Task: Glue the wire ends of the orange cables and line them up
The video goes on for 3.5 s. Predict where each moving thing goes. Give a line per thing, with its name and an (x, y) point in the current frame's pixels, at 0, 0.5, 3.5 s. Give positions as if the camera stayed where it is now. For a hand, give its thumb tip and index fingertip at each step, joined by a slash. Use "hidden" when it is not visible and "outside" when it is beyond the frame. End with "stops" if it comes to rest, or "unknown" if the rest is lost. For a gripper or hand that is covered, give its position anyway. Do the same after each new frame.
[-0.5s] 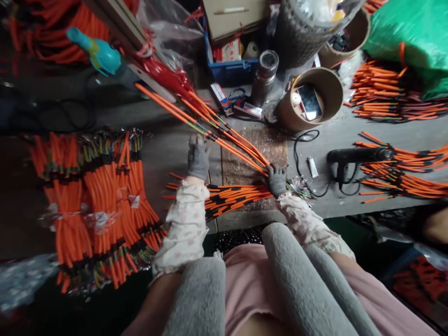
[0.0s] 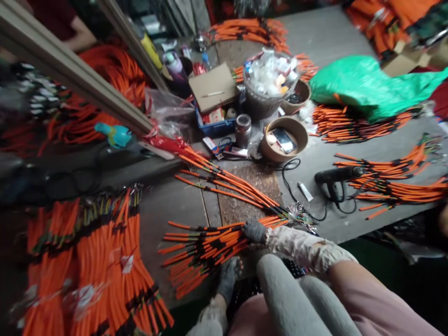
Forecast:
right hand: (244, 235)/(245, 231) (255, 245)/(252, 241) (254, 241)/(253, 234)

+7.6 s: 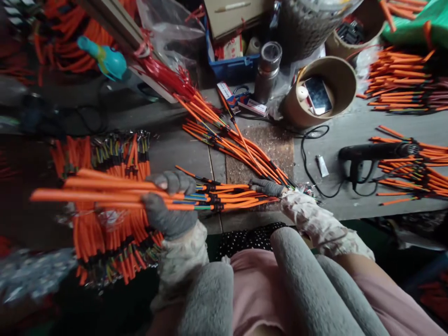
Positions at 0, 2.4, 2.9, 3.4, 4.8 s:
small bunch of orange cables: (210, 198) (226, 194) (236, 204) (219, 196) (220, 195)
left hand: (138, 201)/(163, 193) (242, 212)/(240, 212) (218, 208)/(229, 203) (172, 208)/(191, 202) (138, 207)/(171, 206)

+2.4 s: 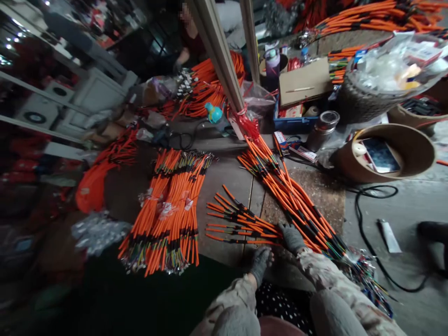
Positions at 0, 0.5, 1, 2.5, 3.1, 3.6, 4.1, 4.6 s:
small bunch of orange cables: (255, 227) (265, 242) (252, 224) (253, 224) (265, 234) (252, 237) (247, 232) (246, 234)
left hand: (273, 250)/(270, 251) (250, 235)/(261, 235) (224, 213)/(236, 215) (212, 200)/(225, 210) (228, 163)/(230, 158) (245, 239)/(253, 246) (218, 219)/(224, 220) (219, 223)/(224, 225)
right hand: (280, 240)/(278, 226) (280, 247)/(275, 246) (268, 231)/(264, 231) (311, 249)/(305, 241) (299, 230)/(303, 219) (272, 248)/(270, 240) (255, 241)/(254, 235) (291, 245)/(292, 237)

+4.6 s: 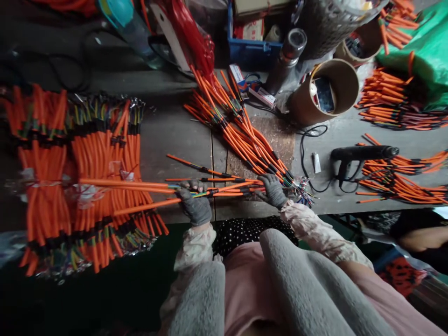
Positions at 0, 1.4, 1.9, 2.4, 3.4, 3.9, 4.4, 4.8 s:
small bunch of orange cables: (214, 190) (219, 191) (224, 184) (214, 190) (213, 174) (220, 202) (207, 172) hidden
left hand: (180, 186)/(187, 187) (191, 177)/(202, 181) (186, 172)/(203, 184) (187, 182)/(195, 192) (178, 143)/(189, 155) (211, 184)/(212, 191) (187, 152)/(199, 165) (249, 126)/(246, 116)
right hand: (255, 188)/(255, 181) (231, 192)/(230, 186) unknown

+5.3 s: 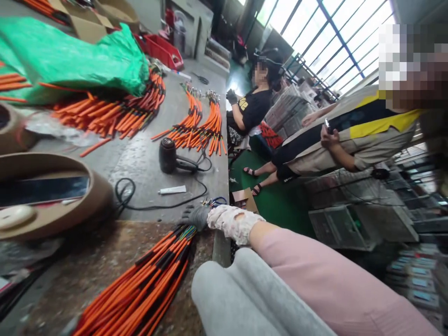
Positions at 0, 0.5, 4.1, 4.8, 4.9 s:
blue-handled scissors: (218, 202) hidden (218, 216) (208, 223) (207, 223)

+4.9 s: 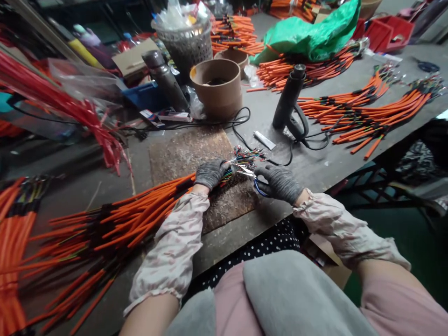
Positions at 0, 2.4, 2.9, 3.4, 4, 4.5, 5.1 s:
large bundle of orange cables: (143, 210) hidden (151, 206) (145, 216) (153, 211) (152, 214) (150, 216)
blue-handled scissors: (255, 181) (303, 185) (311, 188) stops
right hand: (257, 181)/(254, 175) (307, 188)/(299, 178) (222, 163)/(221, 161) (233, 188)/(228, 184) (245, 184)/(241, 182) (222, 179)/(221, 175) (228, 181)/(224, 183)

